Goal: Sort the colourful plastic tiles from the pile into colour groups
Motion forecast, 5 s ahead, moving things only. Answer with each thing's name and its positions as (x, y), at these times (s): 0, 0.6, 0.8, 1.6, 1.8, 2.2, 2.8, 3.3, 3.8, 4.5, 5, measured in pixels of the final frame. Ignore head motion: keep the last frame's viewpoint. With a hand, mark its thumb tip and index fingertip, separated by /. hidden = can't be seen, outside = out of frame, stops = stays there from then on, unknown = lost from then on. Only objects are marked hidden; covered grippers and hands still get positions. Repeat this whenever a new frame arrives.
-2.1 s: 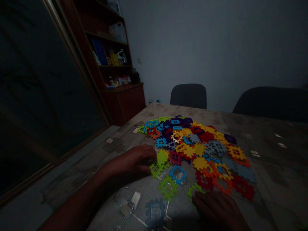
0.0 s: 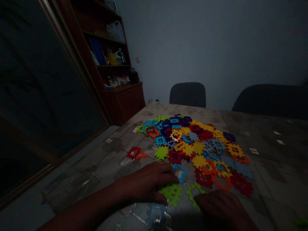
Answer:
green open square frame tile: (196, 194) (198, 196) (198, 196) (198, 196) (198, 196) (198, 196) (195, 194) (207, 209) (217, 214) (199, 203) (204, 207)
green open square frame tile: hidden hidden hidden hidden hidden (177, 176) (188, 175) (190, 182) (210, 206) (198, 201) (204, 204)
left hand: (170, 207)/(181, 186) (166, 202)/(178, 183) (169, 208)/(181, 187) (161, 170)/(165, 166) (163, 170)/(162, 169) (174, 183)/(173, 182) (186, 188)/(182, 181) (187, 194)/(184, 187) (203, 218)/(202, 210) (168, 212)/(180, 190) (172, 214)/(181, 190)
right hand: (212, 205)/(197, 201) (233, 204)/(218, 192) (232, 202)/(217, 192) (227, 206)/(214, 196) (229, 205)/(213, 195) (232, 205)/(217, 194) (193, 210)/(192, 196) (220, 199)/(212, 199) (232, 196)/(221, 192) (206, 211)/(194, 185) (216, 211)/(199, 186)

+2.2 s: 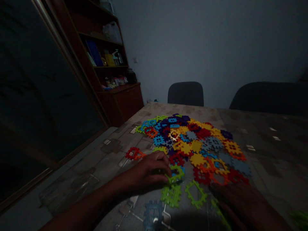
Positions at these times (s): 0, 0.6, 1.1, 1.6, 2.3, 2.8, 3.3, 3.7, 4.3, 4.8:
green open square frame tile: (196, 194) (194, 192) (205, 206) (215, 211) (197, 200) (202, 204) (203, 203) (206, 203) stops
green open square frame tile: (175, 175) (186, 173) (187, 180) (207, 202) (197, 198) (202, 202) (203, 202) (206, 202) stops
green triangular tile: (219, 211) hidden hidden hidden hidden hidden hidden hidden (227, 216) (228, 212)
left hand: (171, 181)/(171, 181) (184, 186)/(181, 179) (185, 191)/(183, 185) (201, 215)/(200, 207) (167, 211)/(178, 188) (171, 212)/(179, 188) (173, 210)/(184, 183) (173, 210)/(183, 184) (175, 212)/(184, 182) (174, 209)/(184, 182)
right hand: (229, 201)/(214, 190) (192, 208)/(191, 194) (218, 195)/(210, 196) (229, 193)/(219, 189) (205, 208)/(193, 182) (215, 208)/(198, 184) (215, 213)/(198, 183) (220, 216)/(199, 182) (238, 210)/(218, 187) (246, 214)/(221, 186)

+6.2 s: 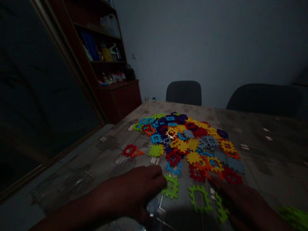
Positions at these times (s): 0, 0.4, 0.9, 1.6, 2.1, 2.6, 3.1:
green square tile with four-pane window: (170, 187) (170, 187) (170, 187) (170, 188) (170, 187) (178, 185) (178, 188)
green open square frame tile: (200, 198) (200, 198) (200, 198) (198, 199) (200, 202) (203, 206) (202, 207)
green open square frame tile: (200, 197) (200, 197) (200, 197) (198, 198) (200, 201) (203, 204) (202, 206)
grey square window tile: (151, 210) (147, 195) (143, 178) stops
left hand: (153, 221)/(164, 190) (147, 221)/(160, 193) (151, 163)/(154, 153) (166, 211)/(178, 180) (164, 201)/(180, 179) (171, 198)/(186, 168) (171, 201)/(185, 174)
right hand: (234, 207)/(215, 182) (231, 201)/(214, 179) (219, 201)/(207, 179) (207, 212)/(193, 175) (209, 214)/(197, 172) (209, 217)/(197, 174) (208, 223)/(195, 177)

